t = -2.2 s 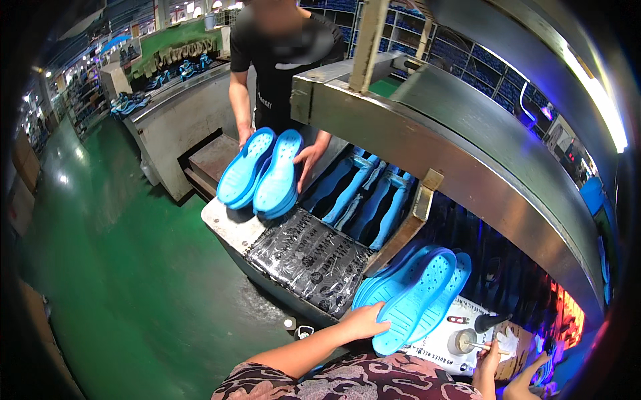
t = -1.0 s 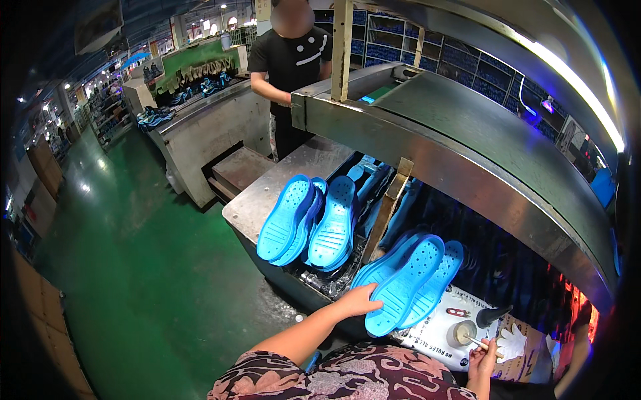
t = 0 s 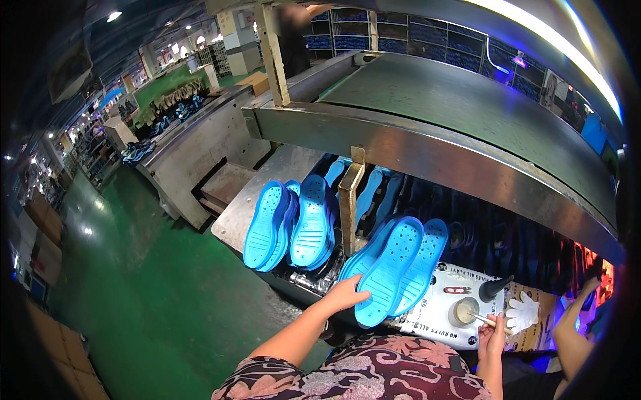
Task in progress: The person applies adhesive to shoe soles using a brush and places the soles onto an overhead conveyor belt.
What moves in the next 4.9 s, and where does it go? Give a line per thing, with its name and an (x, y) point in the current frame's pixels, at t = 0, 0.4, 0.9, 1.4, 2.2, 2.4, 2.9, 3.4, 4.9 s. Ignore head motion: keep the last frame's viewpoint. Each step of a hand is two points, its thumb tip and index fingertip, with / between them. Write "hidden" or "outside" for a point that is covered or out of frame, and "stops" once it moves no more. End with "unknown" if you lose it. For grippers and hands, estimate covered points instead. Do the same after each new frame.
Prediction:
wooden-handled glue brush: (487, 321) (489, 323) (491, 318) (489, 322) (492, 334) (497, 334) (486, 336) (491, 338) (518, 354)
blue shoe sole: (390, 271) (388, 270) (390, 269) (425, 271) (472, 248) (471, 247) (469, 251) (467, 251) hidden
left hand: (369, 294)/(365, 280) (367, 292)/(365, 279) (368, 291)/(367, 284) (418, 313)/(413, 298) (456, 306)/(452, 284) (453, 306)/(451, 285) (452, 309)/(452, 292) (454, 310)/(455, 297) unknown
right hand: (502, 315)/(490, 318) (504, 315)/(493, 319) (506, 312)/(496, 315) (506, 319)/(495, 319) (489, 325)/(484, 330) (493, 325)/(489, 329) (483, 329)/(480, 330) (486, 330)/(480, 331) (524, 344)/(513, 347)

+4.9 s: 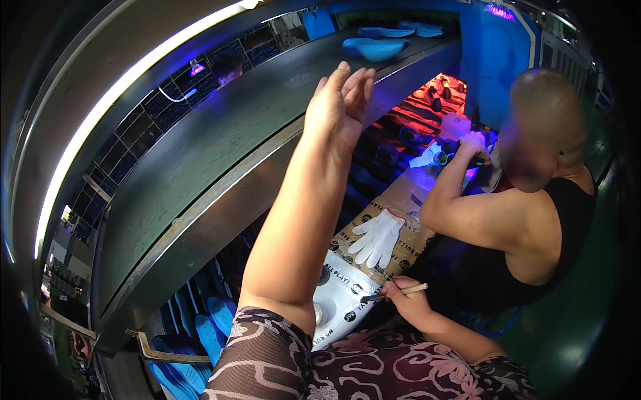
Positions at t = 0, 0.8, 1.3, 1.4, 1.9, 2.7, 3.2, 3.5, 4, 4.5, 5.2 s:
wooden-handled glue brush: (396, 293) (357, 301) (355, 308) (355, 308) (338, 322) (319, 348) (325, 345) (323, 346) (318, 344) (375, 312) (407, 301)
blue shoe sole: (225, 365) (225, 365) (222, 346) (226, 348) (208, 354) (210, 349) (209, 345) (210, 345) (206, 346) (202, 346) hidden
left hand: (343, 66)/(337, 76) (249, 360)/(235, 349) (244, 356)/(235, 352) (248, 357)/(238, 352) (274, 353)/(260, 339) (283, 352)/(265, 340) (283, 348)/(274, 342) (286, 347)/(272, 338) (283, 345)/(265, 337) (259, 345)/(237, 321) (353, 160)/(345, 135)
right hand: (388, 284)/(383, 294) (349, 291)/(349, 304) (348, 296)/(347, 309) (348, 297)/(347, 309) (329, 310)/(329, 323) (303, 348)/(311, 347) (308, 346)/(315, 345) (307, 345)/(314, 346) (305, 341)/(311, 344) (355, 302)/(353, 313) (400, 287)/(394, 299)

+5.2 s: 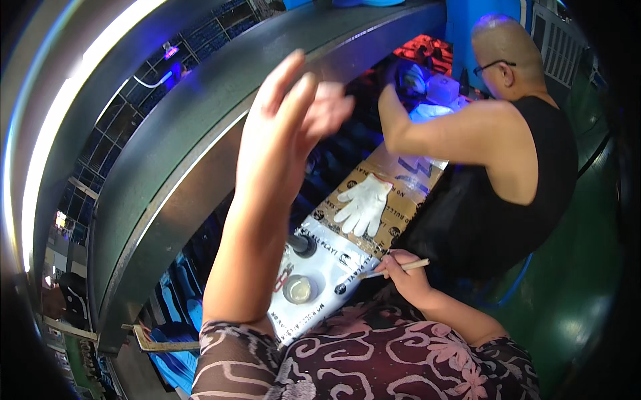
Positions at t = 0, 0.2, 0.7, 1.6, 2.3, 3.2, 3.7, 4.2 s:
wooden-handled glue brush: (395, 269) (383, 272) (348, 271) (308, 283) (314, 278) (313, 279) (304, 308) (302, 307)
blue shoe sole: (211, 342) (211, 342) (211, 342) (211, 342) (215, 342) (198, 328) (204, 302) (208, 303)
left hand: (301, 115)/(296, 90) (225, 277)/(214, 261) (226, 363)/(222, 363) (214, 362)/(214, 363) (227, 347)/(225, 345) (245, 336)/(229, 327) (260, 318)/(241, 307) (262, 320)/(242, 313)
right hand: (385, 254)/(380, 267) (376, 257)/(371, 271) (329, 264)/(334, 274) (295, 284)/(303, 285) (302, 275)/(310, 280) (304, 269)/(306, 277) (288, 304)/(297, 307) (286, 304)/(298, 304)

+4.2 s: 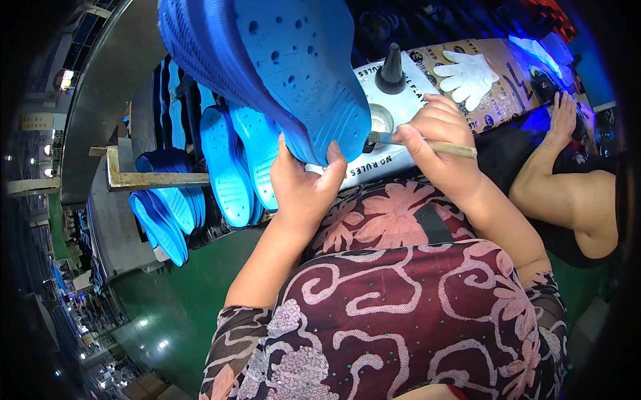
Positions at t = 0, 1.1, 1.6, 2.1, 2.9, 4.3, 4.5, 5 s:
wooden-handled glue brush: (423, 144) (422, 150) (487, 150) (501, 146) (448, 141) (436, 154) (429, 162) (438, 154)
blue shoe sole: (280, 72) (304, 82) (391, 17) hidden hidden hidden hidden hidden
blue shoe sole: (260, 155) (260, 155) hidden hidden (261, 150) (256, 71) (255, 69) (230, 98)
left hand: (335, 145)/(308, 124) (335, 146)/(306, 116) (360, 138)/(330, 65) unknown
right hand: (404, 129)/(409, 139) (398, 138)/(405, 142) (472, 130)/(465, 143) (497, 129)/(487, 139) (439, 126)/(430, 139) (412, 148)/(417, 151) (409, 153)/(414, 155) (418, 147)/(420, 151)

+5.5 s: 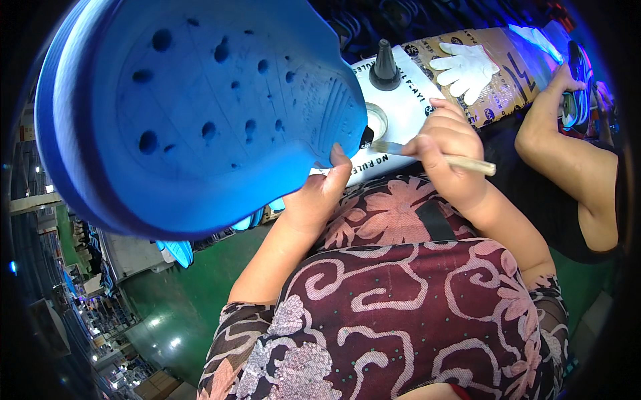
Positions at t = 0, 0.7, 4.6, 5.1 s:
wooden-handled glue brush: (433, 156) (497, 153) (456, 121) (456, 121)
right hand: (419, 138)/(418, 152) (492, 132)/(483, 143) (455, 105)/(441, 118) (455, 105)/(441, 118)

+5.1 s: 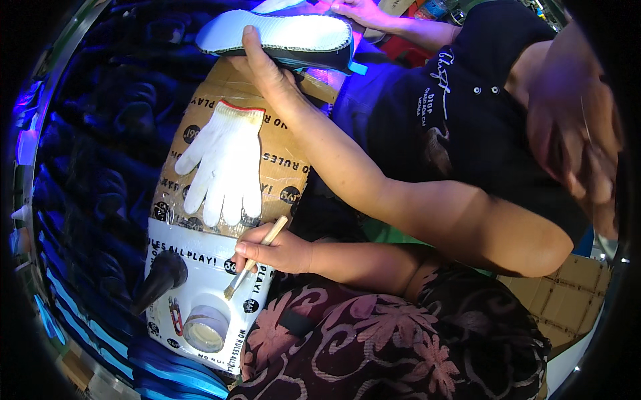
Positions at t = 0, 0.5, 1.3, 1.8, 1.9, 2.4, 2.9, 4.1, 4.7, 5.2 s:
wooden-handled glue brush: (255, 257) (264, 226) (216, 328) (212, 347) (213, 346) (215, 347) outside outside outside (317, 330)
blue shoe sole: hidden (184, 395) (184, 395) (189, 393) (189, 394) (180, 398) outside outside (167, 389) outside
right hand: (237, 247)/(240, 269) (254, 210)/(253, 223) (198, 333)/(209, 328) (194, 352)/(204, 344) (198, 352)/(211, 342) (196, 353)/(207, 345) outside outside outside (274, 344)/(282, 341)

